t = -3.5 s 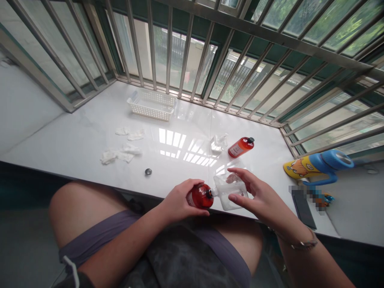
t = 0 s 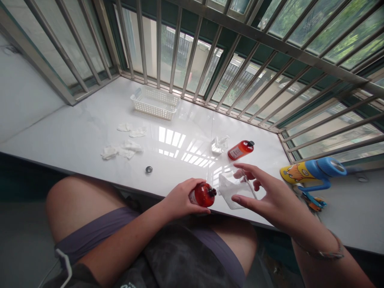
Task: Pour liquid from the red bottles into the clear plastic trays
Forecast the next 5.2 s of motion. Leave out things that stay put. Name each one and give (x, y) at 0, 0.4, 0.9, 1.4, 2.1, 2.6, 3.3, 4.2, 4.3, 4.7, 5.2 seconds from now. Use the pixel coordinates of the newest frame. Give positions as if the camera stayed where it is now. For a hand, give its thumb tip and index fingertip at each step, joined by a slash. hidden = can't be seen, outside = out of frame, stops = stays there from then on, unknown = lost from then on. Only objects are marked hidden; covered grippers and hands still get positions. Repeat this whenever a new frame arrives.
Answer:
red bottle: (203, 195) (200, 194) (196, 175) (200, 170) stops
clear square plastic container: (237, 190) (231, 191) (228, 192) (234, 183) (245, 183) stops
black bottle cap: (149, 170) (149, 170) (149, 170) (149, 170) (157, 169) (213, 194) (208, 163) (208, 164) (208, 164) (205, 163) (205, 162)
left hand: (210, 216)/(207, 183) (208, 215)/(204, 183) (205, 186)/(197, 165) (187, 179)/(183, 160) (167, 171)/(162, 167) (212, 187)/(204, 182) (206, 178)/(205, 156) (209, 177)/(206, 158) (209, 177)/(206, 158) (206, 176)/(204, 158) (203, 172)/(201, 156)
right hand: (232, 195)/(234, 167) (233, 191)/(228, 174) (223, 196)/(228, 182) (229, 187)/(239, 178) (238, 199)/(251, 187) (211, 200)/(216, 189) (206, 168)/(207, 162) (206, 175)/(220, 159) (206, 175)/(219, 159) (206, 168)/(214, 159) (204, 166)/(212, 161)

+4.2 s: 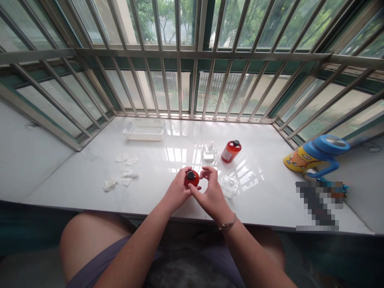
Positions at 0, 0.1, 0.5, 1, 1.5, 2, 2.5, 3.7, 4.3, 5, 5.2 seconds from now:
white pump dispenser top: (130, 175) (130, 175) (130, 175) (130, 175) (130, 175) (130, 175) (133, 173) (253, 178) (232, 183) (231, 187) (232, 188)
left hand: (199, 187)/(193, 169) (199, 187)/(193, 170) (196, 187)/(192, 169) (194, 184)/(188, 169) (192, 187)/(184, 170) (151, 175)/(150, 167) (132, 176)/(133, 171) (224, 206)/(221, 184) (233, 196)/(233, 180) (228, 198)/(228, 181) (228, 198)/(228, 181)
right hand: (192, 186)/(201, 168) (191, 186)/(200, 167) (192, 180)/(197, 169) (189, 178)/(195, 171) (190, 179)/(194, 173) (193, 177)/(197, 170) (201, 185)/(205, 176) (249, 180)/(253, 174) (232, 185)/(233, 178) (227, 194)/(243, 180) (228, 194)/(245, 180)

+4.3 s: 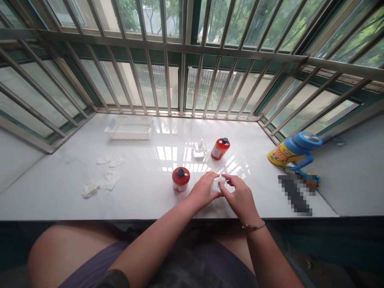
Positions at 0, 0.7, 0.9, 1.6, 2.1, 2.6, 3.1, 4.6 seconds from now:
red bottle: (181, 180) (181, 180) (181, 180) (181, 180) (181, 180) (181, 180) (204, 170) (198, 147)
clear square plastic container: (217, 186) (217, 189) (218, 189) (215, 188) (219, 187) (232, 179) (235, 178) (235, 178)
clear square plastic container: (199, 150) (199, 150) (199, 150) (199, 150) (199, 150) (199, 150) (199, 150) (167, 190)
black bottle cap: (181, 172) (181, 172) (181, 172) (181, 172) (181, 172) (181, 172) (207, 161) (200, 137)
white pump dispenser top: (222, 181) (221, 185) (221, 186) (220, 184) (221, 183) (237, 174) stops
white pump dispenser top: (201, 144) (201, 144) (201, 144) (201, 144) (201, 144) (201, 144) (201, 144) (168, 184)
left hand: (223, 194)/(222, 177) (218, 196)/(218, 179) (218, 195)/(218, 179) (220, 194)/(218, 179) (222, 193)/(217, 176) (184, 199)/(168, 182) (200, 181)/(197, 169) (170, 193)/(167, 179)
right hand: (221, 183)/(222, 176) (217, 193)/(232, 177) (218, 192)/(233, 178) (219, 188)/(234, 175) (218, 185)/(232, 181) (235, 174)/(246, 167) (239, 174)/(249, 164) (208, 149)/(209, 136)

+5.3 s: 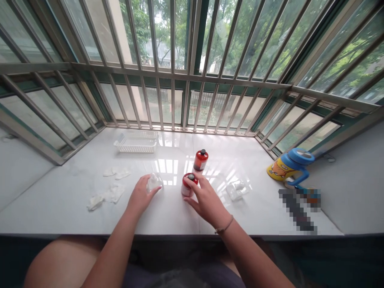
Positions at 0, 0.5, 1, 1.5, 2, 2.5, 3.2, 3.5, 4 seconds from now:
red bottle: (189, 186) (186, 187) (186, 187) (186, 187) (187, 182) (192, 191) (186, 202) (184, 205) (183, 207)
clear square plastic container: (236, 190) (238, 188) (231, 180) (225, 173) (219, 166) stops
black bottle cap: (191, 177) (186, 179) (186, 179) (186, 179) (187, 179) (192, 186) (186, 197) (184, 200) (183, 204)
white pump dispenser top: (241, 186) (242, 182) (235, 175) (228, 168) (222, 161) stops
left hand: (159, 185)/(152, 177) (151, 191)/(143, 183) (176, 210)/(178, 202) (153, 199)/(152, 192) (191, 183)/(188, 171) (195, 198)/(192, 184) (193, 207)/(185, 192) (191, 215)/(189, 195) (186, 219)/(178, 197)
right hand: (190, 194)/(186, 178) (230, 196)/(233, 185) (210, 170)/(210, 160) (201, 164)/(199, 156) (181, 179)/(180, 168) (188, 189)/(188, 172) (180, 199)/(182, 185) (180, 204)/(180, 190) (176, 207)/(175, 199)

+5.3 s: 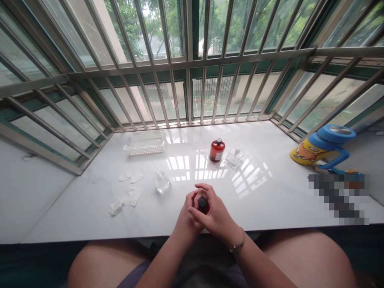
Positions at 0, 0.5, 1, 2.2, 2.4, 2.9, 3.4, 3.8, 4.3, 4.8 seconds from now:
red bottle: (202, 207) (201, 215) (195, 201) (192, 200) (198, 197) (210, 194) stops
clear square plastic container: (162, 183) (162, 183) (162, 183) (173, 188) (179, 191) (181, 193) stops
black bottle cap: (203, 203) (202, 207) (215, 192) (202, 166) stops
white pump dispenser top: (160, 176) (160, 176) (160, 176) (171, 183) (177, 186) (178, 189) (178, 190) (179, 188) (165, 183) (169, 183)
left hand: (208, 214)/(199, 193) (208, 225)/(209, 205) (206, 212)/(192, 189) (174, 184)/(174, 177) (183, 189)/(180, 184) (188, 194)/(178, 184) (188, 193)/(179, 183) (183, 191)/(181, 185) (171, 185)/(170, 181) (174, 186)/(173, 181)
right hand: (191, 209)/(195, 187) (190, 208)/(195, 207) (214, 186)/(214, 190) (184, 212)/(190, 187) (190, 208)/(197, 186) (201, 201)/(210, 182) stops

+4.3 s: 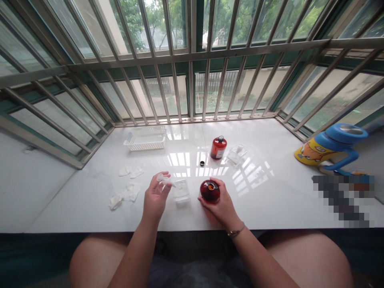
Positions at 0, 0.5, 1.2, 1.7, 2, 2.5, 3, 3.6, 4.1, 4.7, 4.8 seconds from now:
red bottle: (210, 191) (210, 191) (210, 192) (210, 191) (208, 190) (206, 187) (206, 187) (206, 187) (200, 194) (199, 205) (201, 206)
clear square plastic container: (181, 191) (181, 191) (181, 191) (181, 191) (181, 191) (178, 195) (212, 211) (236, 205) (235, 200) (225, 203) (225, 203)
white pump dispenser top: (164, 179) (168, 179) (125, 186) (138, 188) stops
left hand: (170, 182)/(169, 177) (173, 183)/(172, 178) (131, 185)/(128, 182) (143, 189)/(139, 178) (173, 196)/(166, 176) (184, 203)/(177, 186) (221, 228)/(208, 194) (206, 201)/(193, 169) (209, 207)/(202, 184) (210, 226)/(199, 192) (212, 227)/(201, 192)
right hand: (201, 197)/(211, 180) (201, 198)/(211, 179) (201, 198)/(211, 179) (201, 198)/(211, 180) (199, 196)/(209, 178) (212, 206)/(224, 186) (206, 224)/(222, 196) (225, 214)/(242, 192) (230, 210)/(242, 190) (230, 214)/(227, 193) (230, 213)/(226, 193)

